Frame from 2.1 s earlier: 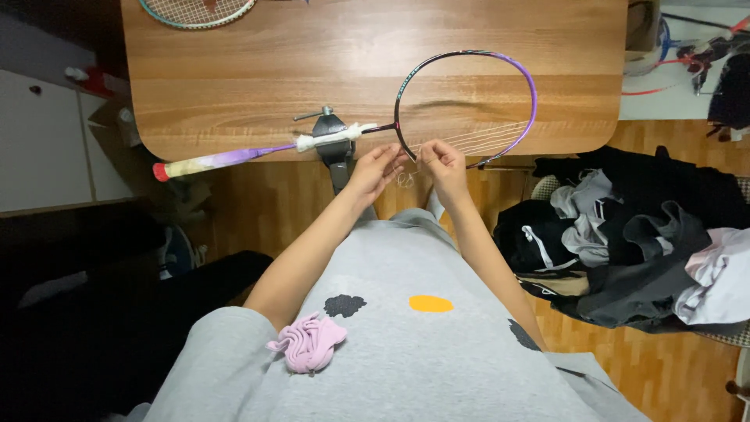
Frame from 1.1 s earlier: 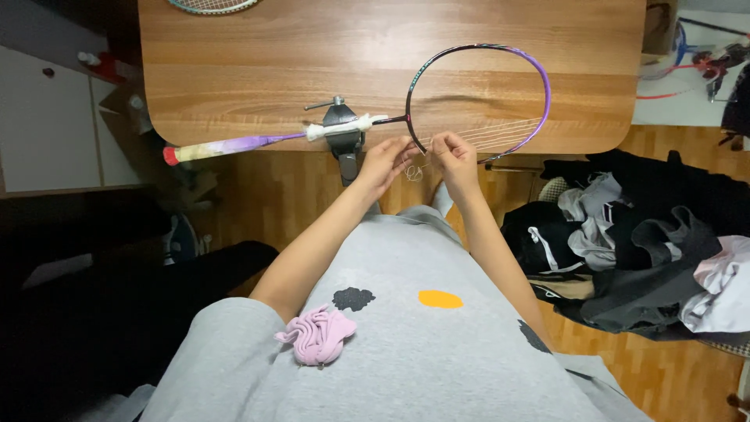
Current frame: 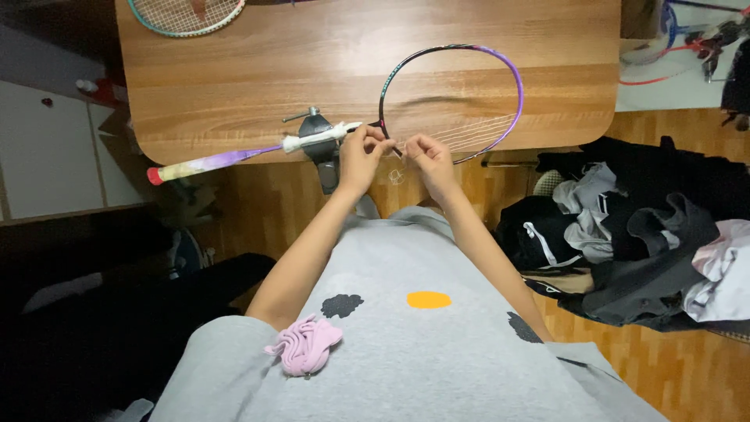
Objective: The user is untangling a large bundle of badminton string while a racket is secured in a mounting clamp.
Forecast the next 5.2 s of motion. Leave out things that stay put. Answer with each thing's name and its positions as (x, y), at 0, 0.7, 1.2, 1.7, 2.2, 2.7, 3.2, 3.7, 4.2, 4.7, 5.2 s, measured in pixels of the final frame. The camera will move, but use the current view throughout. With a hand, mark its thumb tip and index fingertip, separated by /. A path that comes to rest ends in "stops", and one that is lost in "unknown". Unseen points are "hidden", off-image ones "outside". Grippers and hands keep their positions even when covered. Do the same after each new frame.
white badminton string: (396, 168) (397, 171) (394, 168) (426, 171) (456, 166) (453, 172) (451, 171) (449, 175) stops
left hand: (390, 142)/(380, 140) (382, 147)/(387, 132) (378, 131)/(374, 129) (396, 126)/(395, 125) (501, 108)/(499, 109) (504, 111)/(502, 111) (507, 105)/(506, 92) (499, 112)/(499, 102) (496, 119)/(500, 114) stops
right hand: (409, 143)/(406, 151) (408, 145)/(406, 157) (396, 153)/(394, 162) (474, 174)/(473, 193) (484, 153)/(487, 166) (481, 160)/(486, 171) stops

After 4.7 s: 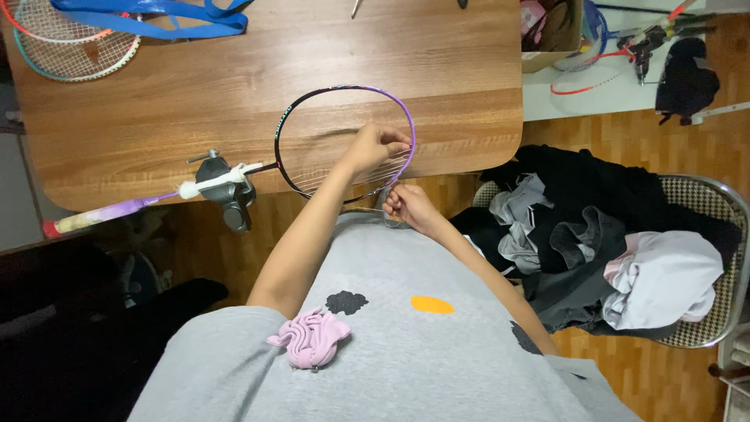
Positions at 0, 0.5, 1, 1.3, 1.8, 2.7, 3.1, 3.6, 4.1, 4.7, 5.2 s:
white badminton string: (366, 207) (367, 207) (366, 208) (366, 207) (369, 211) (380, 211) (376, 210) (370, 211) (343, 183) (316, 192) (286, 207)
left hand: (404, 147)/(409, 143) (404, 148)/(409, 143) (403, 148)/(408, 142) (404, 145)/(407, 140) (408, 146)/(413, 140) (419, 146)/(419, 140) (415, 146)/(418, 139) (413, 144)/(416, 143) (409, 157)/(410, 152) (417, 164)/(412, 161) (419, 215)/(422, 221)
right hand: (394, 183)/(398, 200) (396, 183)/(400, 200) (396, 184)/(401, 200) (396, 184)/(402, 201) (400, 185)/(404, 204) (405, 188)/(409, 205) (403, 188)/(406, 205) (398, 188)/(405, 206) (389, 188)/(390, 199) (407, 180)/(410, 153) (405, 191)/(407, 174)

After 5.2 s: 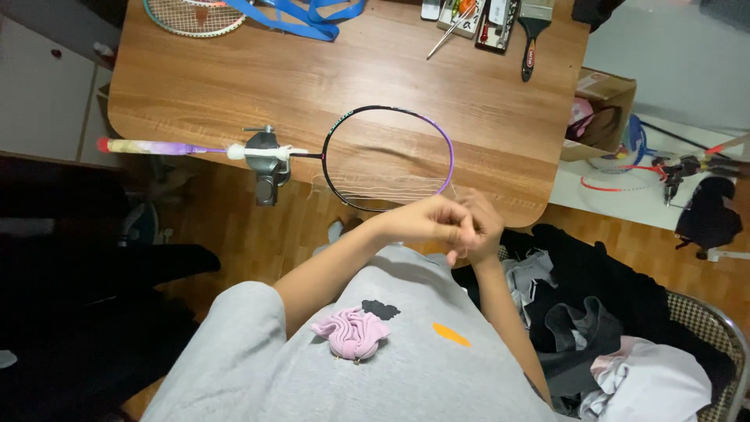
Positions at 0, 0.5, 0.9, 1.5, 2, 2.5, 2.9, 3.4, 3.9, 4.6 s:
white badminton string: (346, 191) (346, 192) (349, 193) (357, 180) (349, 178) (346, 172) (349, 170) (337, 178) (331, 170) (325, 162)
left hand: (466, 238)/(465, 244) (472, 266)/(466, 268) (418, 264)/(414, 268) (328, 259)/(324, 268) (365, 217)/(368, 217) (475, 193)/(472, 191) (425, 221)/(422, 230) (420, 222)/(434, 226) (456, 186)/(462, 191) (403, 214)/(413, 220)
right hand: (453, 216)/(457, 204) (447, 255)/(449, 254) (419, 263)/(421, 271) (476, 171)/(464, 169) (470, 200)/(462, 206) (472, 287)/(471, 285) (474, 206)/(488, 199) (474, 222)/(469, 228) (476, 269)/(479, 261) (449, 178)/(443, 175)

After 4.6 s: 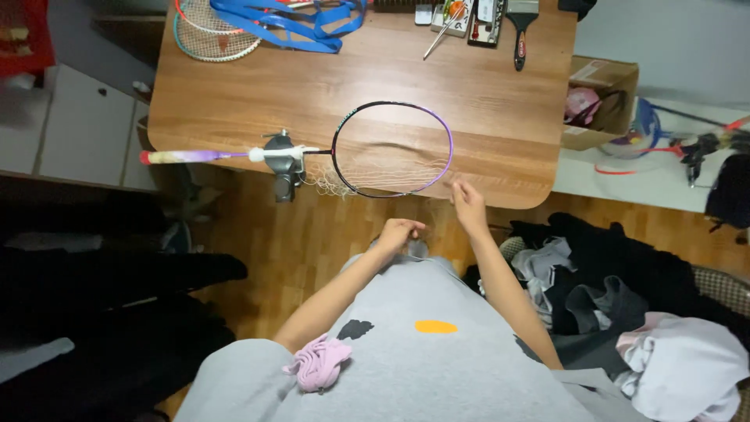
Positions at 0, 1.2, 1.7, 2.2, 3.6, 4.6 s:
white badminton string: (330, 183) (345, 184) (332, 186) (345, 184) (350, 182) (341, 186)
left hand: (412, 225)/(423, 229) (460, 188)/(456, 200) (376, 275)/(375, 272) (414, 212)/(424, 205) (341, 165)/(316, 148) (337, 173)/(318, 152)
right hand: (454, 184)/(448, 182) (518, 284)/(515, 285) (450, 175)/(441, 181) (592, 218)/(595, 229) (463, 168)/(461, 172) (506, 184)/(505, 191)

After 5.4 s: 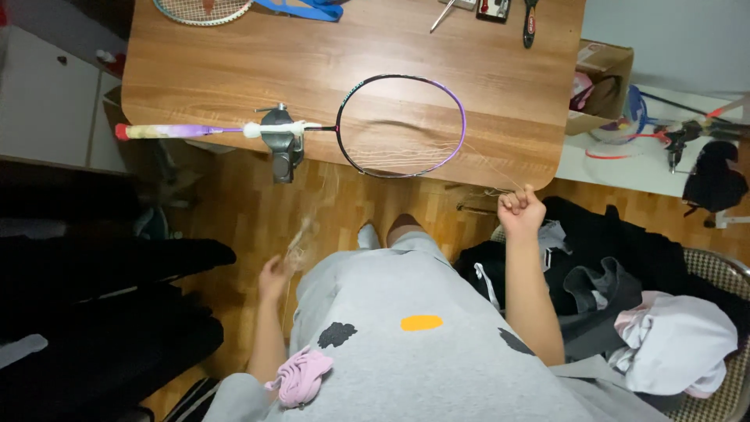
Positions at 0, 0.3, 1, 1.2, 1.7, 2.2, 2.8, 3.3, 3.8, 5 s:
white badminton string: (300, 244) (347, 172) (363, 183) (371, 190) (369, 195) (370, 201) (367, 204) (369, 202) (369, 201) (374, 196)
left hand: (294, 265)/(280, 256) (343, 182)/(330, 161) (359, 156)/(353, 143) (357, 162)/(355, 156) (356, 177)/(359, 173) (356, 180)/(359, 174) (355, 181)/(356, 172) (362, 186)/(360, 173) (358, 185)/(357, 179) (345, 184)/(353, 179)
right hand: (529, 184)/(529, 195) (583, 282)/(578, 291) (498, 144)/(498, 147) (476, 151)/(475, 147) (369, 176)/(374, 175) (369, 179)/(369, 175) (369, 180)/(366, 176) (368, 181)/(366, 176) (365, 180)/(363, 178) (377, 175)/(374, 179)

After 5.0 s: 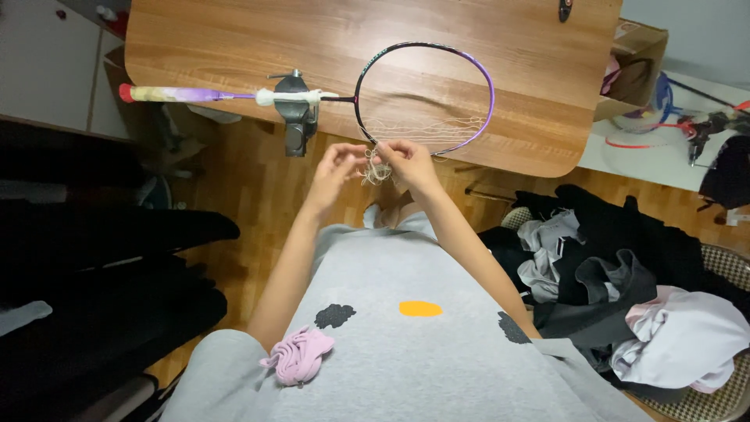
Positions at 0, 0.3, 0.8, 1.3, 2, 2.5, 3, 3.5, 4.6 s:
white badminton string: (376, 168) (380, 180) (380, 183) (365, 185) (356, 169) (374, 152) (361, 156) (354, 145) (344, 131)
left hand: (347, 152)/(355, 148) (372, 170)/(372, 163) (370, 170)/(372, 169) (331, 170)/(339, 174) (308, 186)/(303, 180) (369, 133)/(364, 108) (358, 129)/(357, 120) (343, 124)/(327, 110) (460, 252)/(467, 265)
right hand: (382, 146)/(378, 150) (385, 152)/(383, 151) (376, 173)/(377, 173) (392, 177)/(397, 177) (482, 155)/(491, 156) (636, 213)/(623, 221) (517, 190)/(530, 183) (537, 151)/(530, 163) (503, 185)/(474, 190)

